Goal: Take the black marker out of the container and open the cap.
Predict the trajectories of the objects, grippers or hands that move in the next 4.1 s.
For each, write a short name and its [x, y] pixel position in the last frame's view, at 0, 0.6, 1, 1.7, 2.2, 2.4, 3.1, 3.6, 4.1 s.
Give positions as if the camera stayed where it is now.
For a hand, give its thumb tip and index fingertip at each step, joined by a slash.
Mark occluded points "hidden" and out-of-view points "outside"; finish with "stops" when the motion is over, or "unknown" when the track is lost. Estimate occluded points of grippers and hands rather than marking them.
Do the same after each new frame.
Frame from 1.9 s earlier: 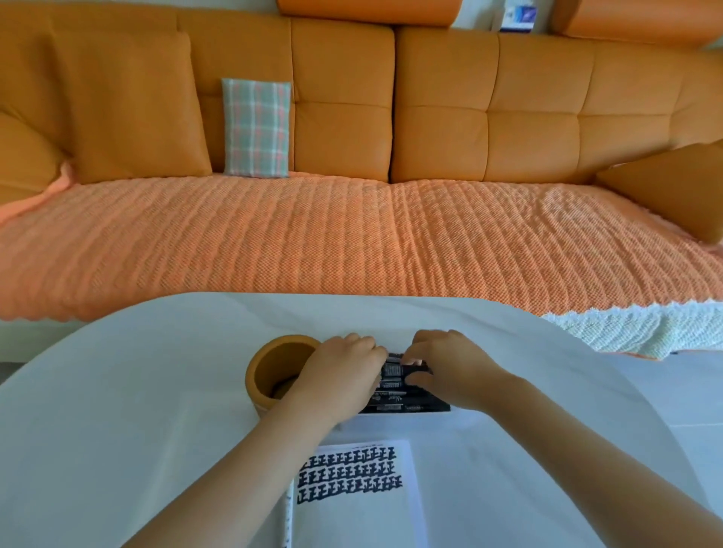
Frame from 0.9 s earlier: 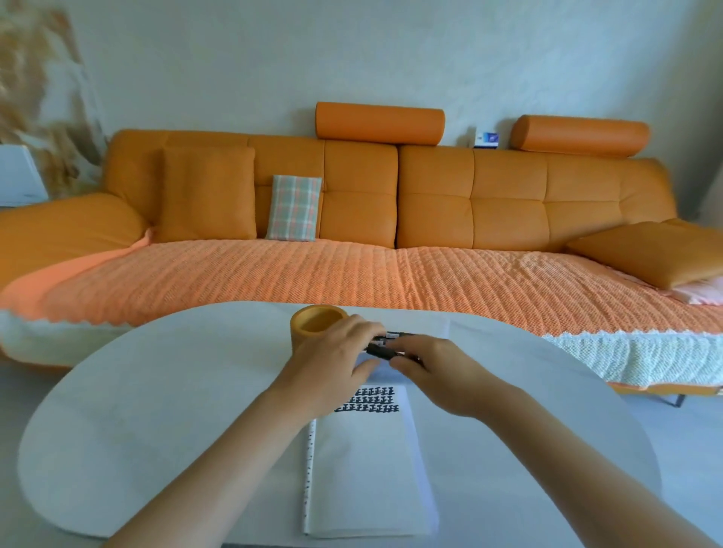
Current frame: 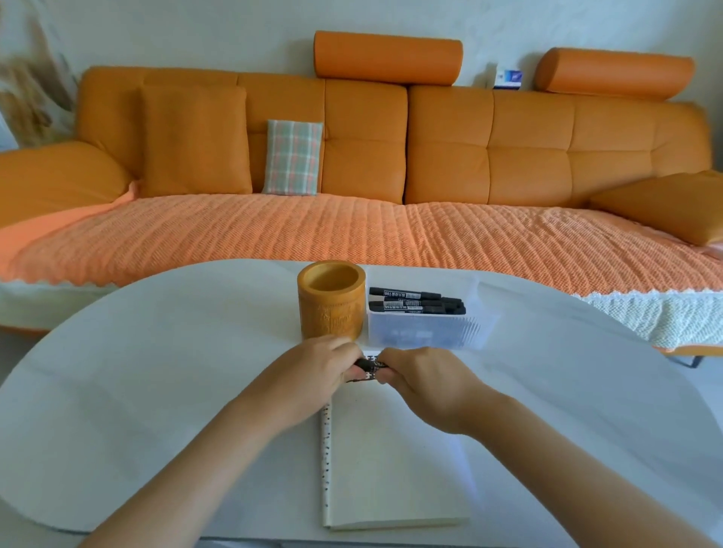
black marker: [374, 365] [387, 352] [383, 361] [387, 375] [384, 382] [385, 381] [388, 382] [389, 385] [400, 358]
black marker cap: [363, 364] [298, 372] [316, 375] stops
left hand: [363, 368]/[346, 375] [315, 370]/[319, 352] [348, 392]/[345, 347] [347, 406]/[341, 347] [347, 404]/[341, 347] [347, 404]/[340, 347] [347, 403]/[341, 347] [348, 404]/[341, 347] [310, 358]/[316, 338]
right hand: [379, 364]/[391, 375] [392, 355]/[364, 333] [391, 373]/[344, 350] [349, 380]/[354, 377] [346, 386]/[358, 388] [350, 386]/[363, 387] [350, 388]/[362, 389] [352, 394]/[364, 394] [373, 361]/[354, 348]

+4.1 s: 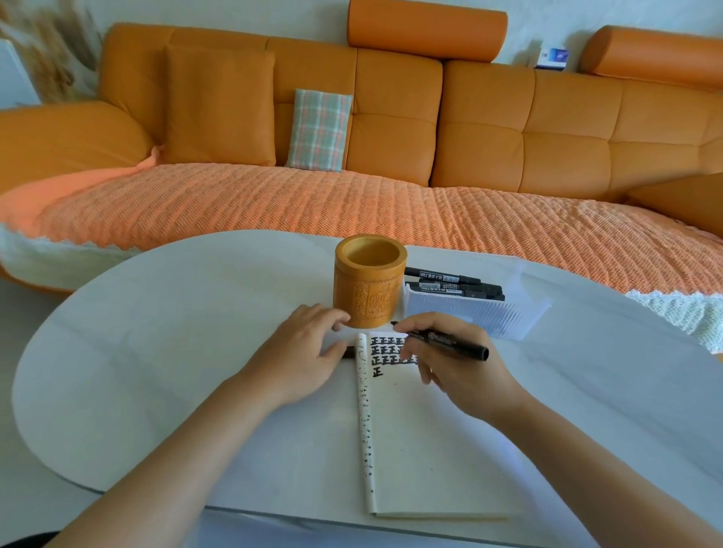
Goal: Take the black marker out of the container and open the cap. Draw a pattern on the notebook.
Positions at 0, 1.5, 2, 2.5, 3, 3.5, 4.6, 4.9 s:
black marker: [444, 341] [394, 349] [397, 324] [380, 214] [353, 248] stops
black marker: hidden hidden hidden hidden hidden [430, 279] [424, 336] [417, 345]
black marker cap: [347, 353] [378, 346] [381, 318] hidden hidden hidden hidden hidden
left hand: [346, 335]/[352, 315] [377, 347]/[384, 345] [389, 314]/[389, 309] [374, 290]/[341, 244] [363, 281]/[339, 241] [364, 287]/[335, 250] [386, 346]/[396, 335] [385, 344]/[393, 334]
right hand: [416, 343]/[398, 327] [397, 348]/[397, 348] [406, 323]/[398, 330] [378, 207]/[373, 198] [372, 235]/[357, 227] [453, 277]/[440, 270] [432, 341]/[419, 333] [438, 343]/[419, 334]

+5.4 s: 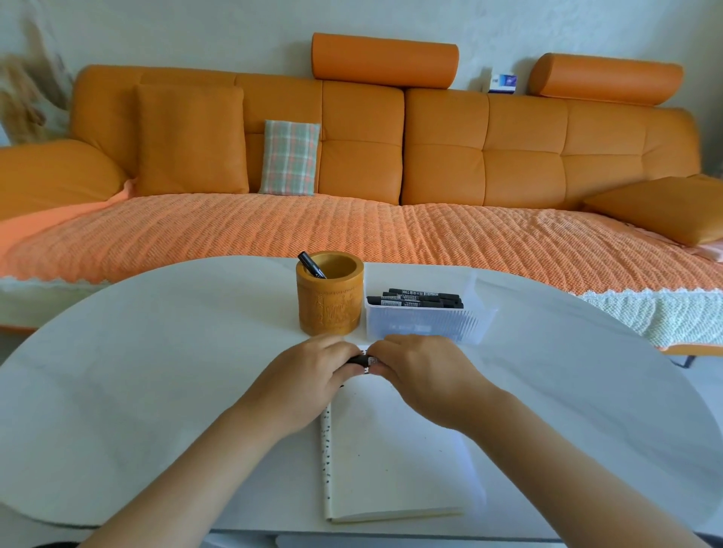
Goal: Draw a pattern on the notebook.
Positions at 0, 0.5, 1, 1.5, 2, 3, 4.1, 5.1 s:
black marker: [368, 362] [363, 360] [358, 360] [383, 345] [377, 359] [380, 372] [383, 379] [386, 354]
black marker cap: [358, 360] [355, 360] [350, 360] [299, 365] [311, 361] hidden hidden [302, 363]
left hand: [366, 362]/[362, 359] [357, 364]/[354, 363] [347, 362]/[344, 361] [309, 357]/[315, 340] [330, 368]/[326, 332] [352, 393]/[337, 336] [349, 398]/[338, 340] [306, 359]/[309, 342]
right hand: [368, 361]/[376, 365] [362, 359]/[377, 374] [360, 358]/[373, 374] [394, 344]/[368, 333] [364, 367]/[357, 349] [353, 377]/[364, 379] [355, 385]/[367, 388] [396, 356]/[355, 328]

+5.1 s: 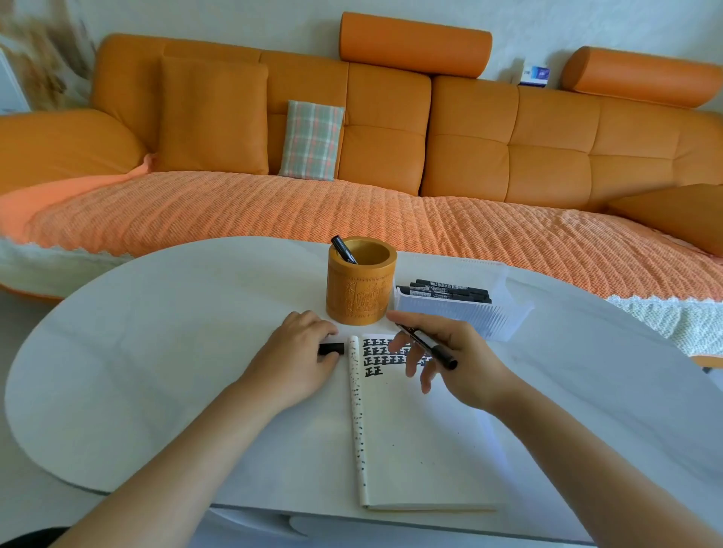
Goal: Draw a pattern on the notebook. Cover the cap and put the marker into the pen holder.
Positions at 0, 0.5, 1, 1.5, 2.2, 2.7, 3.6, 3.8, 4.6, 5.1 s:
black marker: [427, 345] [407, 337] [394, 349] [384, 346] [410, 293] [362, 236] [349, 254] stops
black marker: hidden hidden hidden hidden hidden hidden [425, 292] [420, 287] [451, 318] [419, 336]
black marker cap: [331, 348] [343, 328] [363, 346] [365, 345] hidden hidden hidden hidden hidden hidden
black marker cap: hidden hidden hidden hidden hidden hidden hidden hidden [411, 324] [397, 333]
left hand: [335, 345]/[338, 328] [348, 332]/[354, 324] [366, 347]/[373, 341] [364, 344]/[367, 347] [343, 272]/[335, 252] [356, 275]/[334, 244] [408, 295]/[421, 279] [423, 328]/[433, 288] [412, 334]/[420, 319] [399, 343]/[405, 328]
right hand: [430, 348]/[391, 316] [408, 341]/[397, 327] [397, 353]/[385, 341] [387, 347]/[383, 347] [408, 288]/[400, 284] [364, 238]/[355, 222] [440, 293]/[428, 291] [436, 290]/[428, 291] [449, 328]/[450, 317] [431, 338]/[423, 338]

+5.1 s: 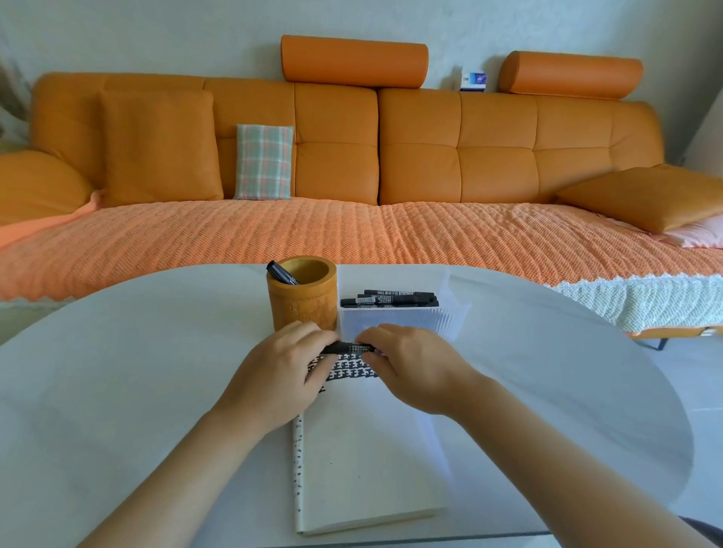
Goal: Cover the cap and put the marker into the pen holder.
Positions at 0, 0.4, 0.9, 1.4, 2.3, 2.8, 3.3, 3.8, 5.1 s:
black marker: [355, 348] [351, 358] [340, 364] [353, 351] [371, 350] [373, 370] [368, 373] [368, 378] [377, 358]
black marker cap: [333, 348] [339, 358] [327, 364] [279, 365] hidden hidden hidden hidden hidden
left hand: [335, 358]/[341, 342] [339, 364]/[336, 361] [327, 368]/[321, 368] [292, 365]/[299, 349] [328, 403]/[316, 344] [328, 399]/[316, 340] [329, 400]/[315, 341] [328, 401]/[317, 341] [324, 384]/[315, 338]
right hand: [365, 349]/[362, 349] [355, 355]/[368, 361] [342, 363]/[355, 370] [359, 353]/[343, 334] [352, 343]/[345, 347] [337, 379]/[348, 380] [330, 381]/[345, 385] [335, 384]/[348, 388] [345, 361]/[347, 357]

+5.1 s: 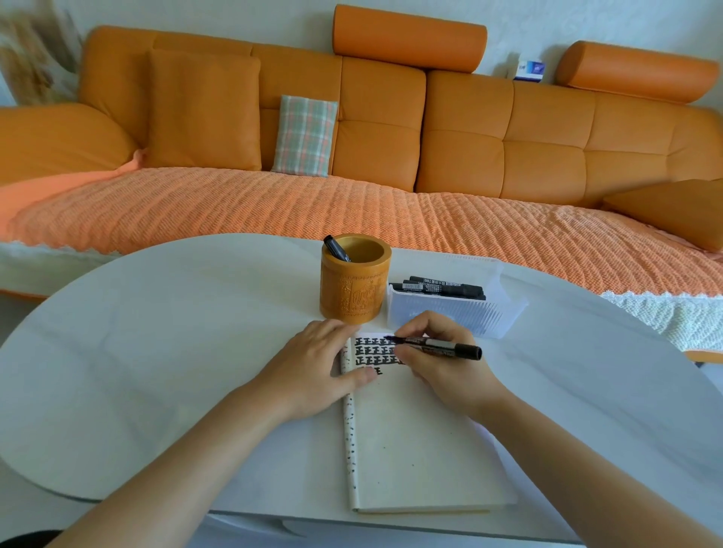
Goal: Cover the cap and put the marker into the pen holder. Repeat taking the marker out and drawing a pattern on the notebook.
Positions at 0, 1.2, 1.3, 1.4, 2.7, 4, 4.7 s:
black marker: [435, 346] [390, 342] [390, 346] [388, 350] [407, 225] [344, 243] [344, 243]
black marker: hidden hidden hidden hidden hidden [412, 286] [424, 299]
left hand: [377, 366]/[365, 319] [352, 344]/[359, 334] [359, 347]/[365, 338] [363, 348]/[370, 340] [341, 277]/[317, 244] [345, 277]/[315, 239] [407, 336]/[403, 312]
right hand: [399, 346]/[403, 342] [399, 344]/[391, 337] [394, 351]/[385, 344] [391, 358]/[381, 342] [410, 221]/[402, 218] [424, 287]/[417, 279] [421, 311]/[416, 309]

